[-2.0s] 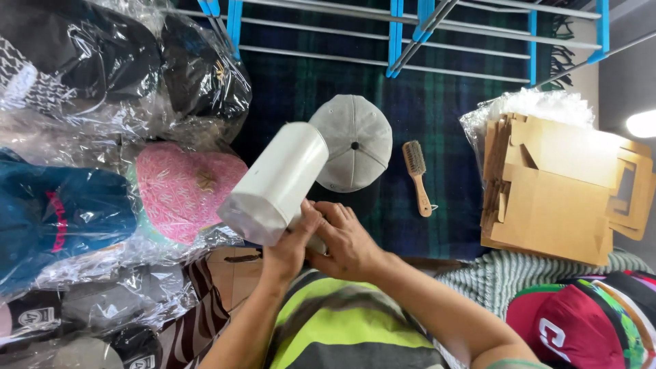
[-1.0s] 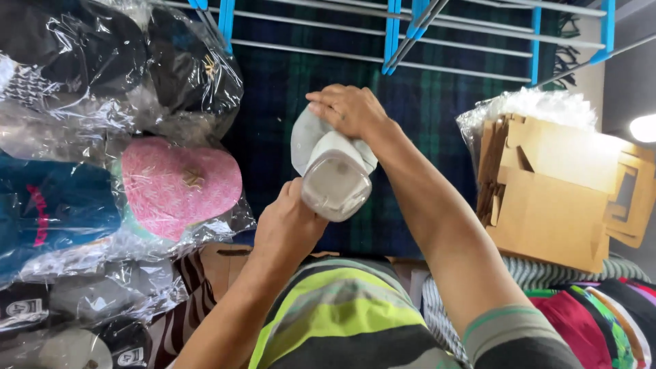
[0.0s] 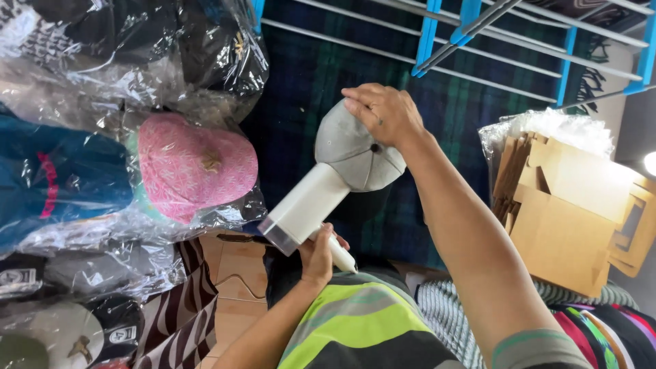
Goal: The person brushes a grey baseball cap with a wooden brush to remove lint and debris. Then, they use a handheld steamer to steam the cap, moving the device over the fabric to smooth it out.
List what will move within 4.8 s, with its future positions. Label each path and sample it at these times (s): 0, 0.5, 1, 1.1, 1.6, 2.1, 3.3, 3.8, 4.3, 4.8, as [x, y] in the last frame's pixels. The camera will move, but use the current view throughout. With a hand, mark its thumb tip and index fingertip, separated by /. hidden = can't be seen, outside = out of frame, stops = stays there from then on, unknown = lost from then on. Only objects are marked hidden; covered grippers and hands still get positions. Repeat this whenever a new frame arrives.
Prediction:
white handheld steamer: [305, 209] [303, 205] [295, 200] [305, 208] [365, 179] [297, 216] [397, 199] [411, 222] [375, 239] [335, 229]
left hand: [330, 223]/[333, 236] [328, 222]/[330, 233] [319, 213]/[328, 229] [331, 225]/[335, 239] [338, 223]/[326, 217] [292, 242]/[296, 243] [370, 106]/[374, 92] [368, 106]/[374, 93] stops
right hand: [346, 100]/[343, 93] [350, 100]/[342, 90] [346, 100]/[341, 92] [347, 99]/[341, 91] [348, 98]/[342, 93] [394, 92]/[391, 81] [388, 227]/[400, 219] [413, 234]/[425, 233] [399, 247]/[396, 241] [359, 242]/[362, 228]

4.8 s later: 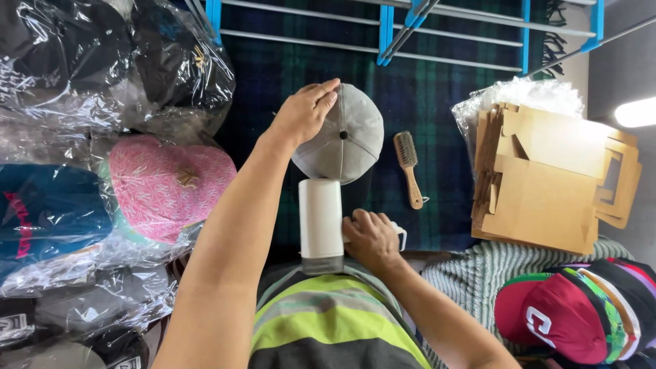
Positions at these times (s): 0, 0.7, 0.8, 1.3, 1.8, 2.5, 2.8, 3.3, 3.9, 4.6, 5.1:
white handheld steamer: [321, 225] [350, 224] [352, 222] [378, 216] [405, 156] [422, 178] [398, 210] [435, 106] [398, 78] [427, 73] [390, 76]
left hand: [333, 93]/[336, 80] [335, 94]/[338, 81] [335, 94]/[337, 81] [334, 93]/[337, 81] [331, 93]/[336, 82] [324, 88]/[331, 79] [324, 88]/[330, 80] [321, 82]/[325, 81] [345, 83]/[349, 78] [336, 79]/[341, 81] [337, 79]/[342, 83]
right hand: [347, 235]/[348, 221] [375, 237]/[371, 222] [378, 235]/[374, 222] [395, 227]/[393, 218] [402, 183]/[406, 203] [387, 168]/[396, 179] [371, 192]/[384, 197] [426, 124]/[435, 132] [389, 120]/[417, 109] [422, 96]/[431, 107] [378, 117]/[410, 107]

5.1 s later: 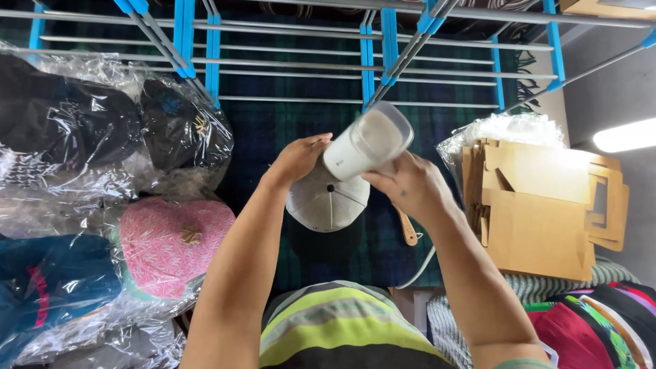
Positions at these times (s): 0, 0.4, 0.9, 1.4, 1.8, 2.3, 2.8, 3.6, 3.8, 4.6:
white handheld steamer: [368, 141] [372, 153] [370, 144] [369, 143] [377, 150] [402, 182] [411, 158] [369, 105] [389, 127] [321, 146]
left hand: [324, 139]/[331, 140] [326, 140]/[331, 141] [326, 140]/[330, 141] [325, 138]/[331, 139] [327, 139]/[330, 140] [326, 139]/[329, 139] [326, 137]/[330, 139] [314, 139]/[321, 137] [315, 141]/[322, 143] [353, 193]/[320, 154]
right hand: [360, 178]/[388, 166] [364, 188]/[391, 175] [362, 180]/[388, 167] [361, 176]/[386, 165] [371, 185]/[399, 176] [405, 190]/[399, 205] [414, 175]/[413, 182] [374, 122]/[387, 125] [396, 134]/[401, 149] [294, 213]/[309, 187]

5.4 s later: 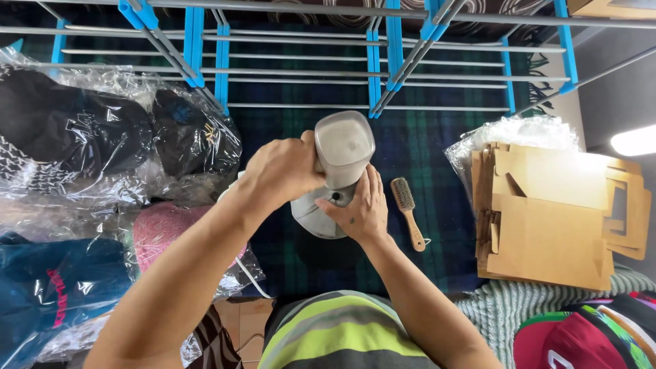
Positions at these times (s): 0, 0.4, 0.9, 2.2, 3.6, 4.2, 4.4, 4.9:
white handheld steamer: [343, 149] [338, 150] [358, 137] [252, 159] [255, 190] [255, 225] [274, 213] [315, 125]
left hand: [334, 179]/[305, 154] [323, 179]/[298, 157] [337, 157]/[317, 144] [262, 179]/[249, 167] [260, 208]/[259, 214] [264, 248]/[262, 252] [280, 233]/[270, 227] [317, 156]/[294, 146]
right hand: [317, 206]/[363, 163] [316, 205]/[364, 163] [319, 207]/[368, 164] [321, 203]/[367, 162] [361, 184]/[349, 184] [357, 186]/[363, 164] [354, 189]/[363, 165] [363, 183]/[360, 161]

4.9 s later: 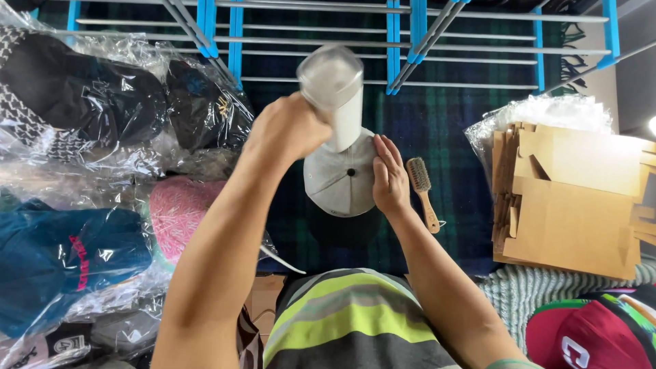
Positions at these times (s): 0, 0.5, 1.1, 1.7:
white handheld steamer: [332, 95] [321, 181] [247, 189] [254, 149]
left hand: [334, 128]/[309, 118] [315, 195]/[299, 198] [265, 209]/[262, 219] [275, 161]/[258, 171]
right hand: [378, 160]/[376, 137] [378, 162]/[375, 139] [398, 158]/[390, 159] [410, 217]/[404, 216]

